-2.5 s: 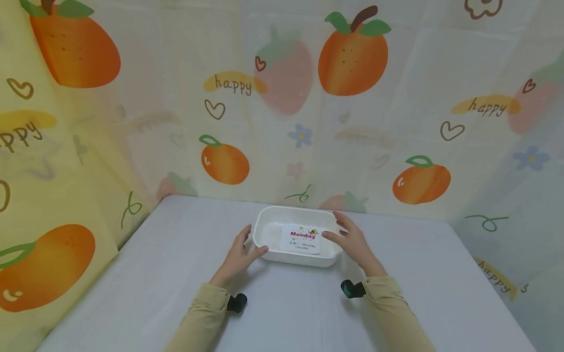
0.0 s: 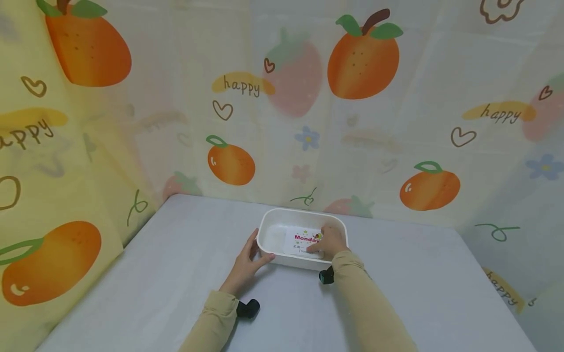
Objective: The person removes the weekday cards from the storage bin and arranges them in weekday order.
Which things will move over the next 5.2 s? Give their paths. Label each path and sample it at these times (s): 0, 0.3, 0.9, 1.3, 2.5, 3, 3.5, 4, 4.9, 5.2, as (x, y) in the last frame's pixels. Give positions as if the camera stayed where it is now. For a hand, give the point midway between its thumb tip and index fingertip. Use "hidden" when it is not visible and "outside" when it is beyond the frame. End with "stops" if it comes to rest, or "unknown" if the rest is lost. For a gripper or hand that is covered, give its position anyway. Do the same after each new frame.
Monday card: (305, 242) (305, 243) (305, 243) (304, 242) (345, 226) (374, 236) (365, 248) stops
right hand: (309, 239) (308, 243) (310, 243) (311, 239) (352, 213) (381, 224) (371, 237) (370, 241) (373, 242) (373, 236)

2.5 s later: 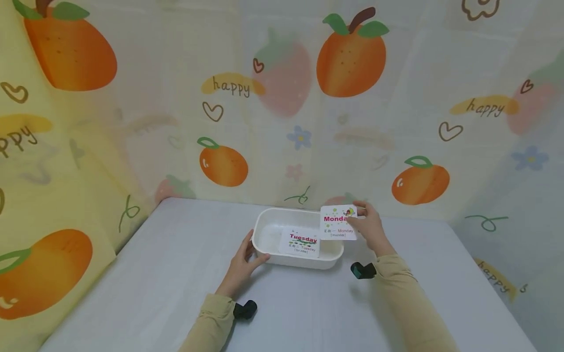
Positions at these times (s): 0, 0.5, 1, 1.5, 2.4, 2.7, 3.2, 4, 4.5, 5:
Monday card: (338, 223) (367, 232) (359, 244) stops
right hand: (345, 210) (374, 220) (364, 233) (364, 237) (367, 238) (367, 232) (349, 214) (309, 217) (304, 228) (305, 234)

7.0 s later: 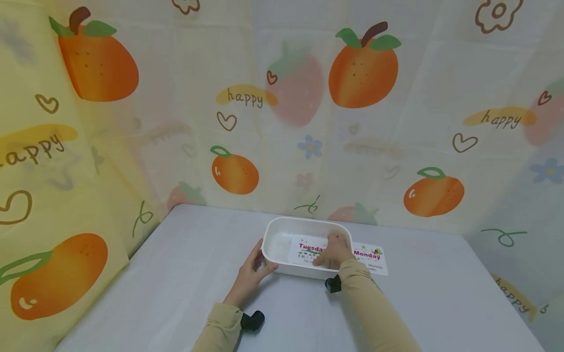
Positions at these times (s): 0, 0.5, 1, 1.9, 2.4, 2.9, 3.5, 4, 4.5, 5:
Tuesday card: (310, 251) (315, 243) (322, 238) (398, 249) (404, 258) (404, 261) stops
right hand: (315, 249) (320, 241) (329, 231) (408, 244) (414, 252) (413, 254) (411, 256) (412, 260) (405, 255) (375, 241)

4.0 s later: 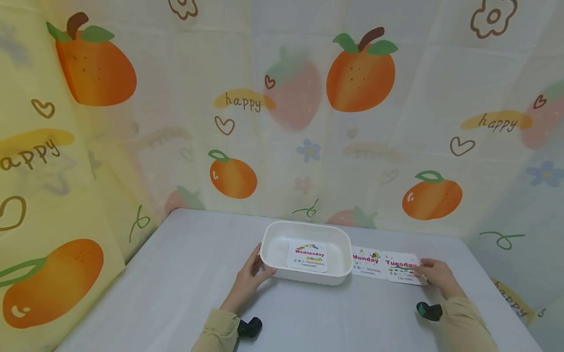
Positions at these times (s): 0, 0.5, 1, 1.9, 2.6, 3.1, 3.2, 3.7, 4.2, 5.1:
right hand: (411, 263) (404, 259) (374, 245) (313, 245) (313, 249) (313, 251) (313, 252) (314, 253) (315, 251) (315, 242)

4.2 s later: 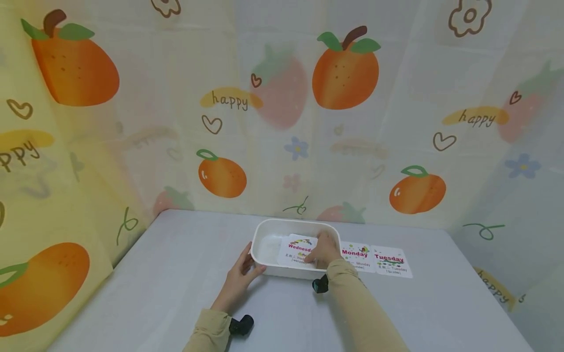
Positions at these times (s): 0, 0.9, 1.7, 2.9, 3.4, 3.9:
Wednesday card: (301, 250) (299, 248) (308, 240) (392, 249) (426, 259) (427, 260)
right hand: (306, 249) (305, 239) (314, 229) (405, 242) (439, 250) (439, 250)

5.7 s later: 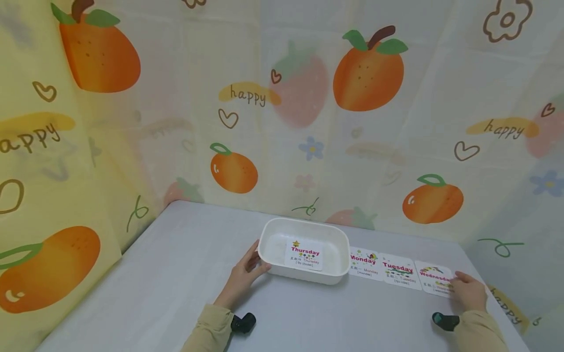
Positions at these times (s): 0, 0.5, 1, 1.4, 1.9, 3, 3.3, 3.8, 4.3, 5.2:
right hand: (450, 275) (448, 275) (435, 255) (405, 235) (347, 224) (309, 247) (309, 249) (309, 251) (312, 252) (317, 234)

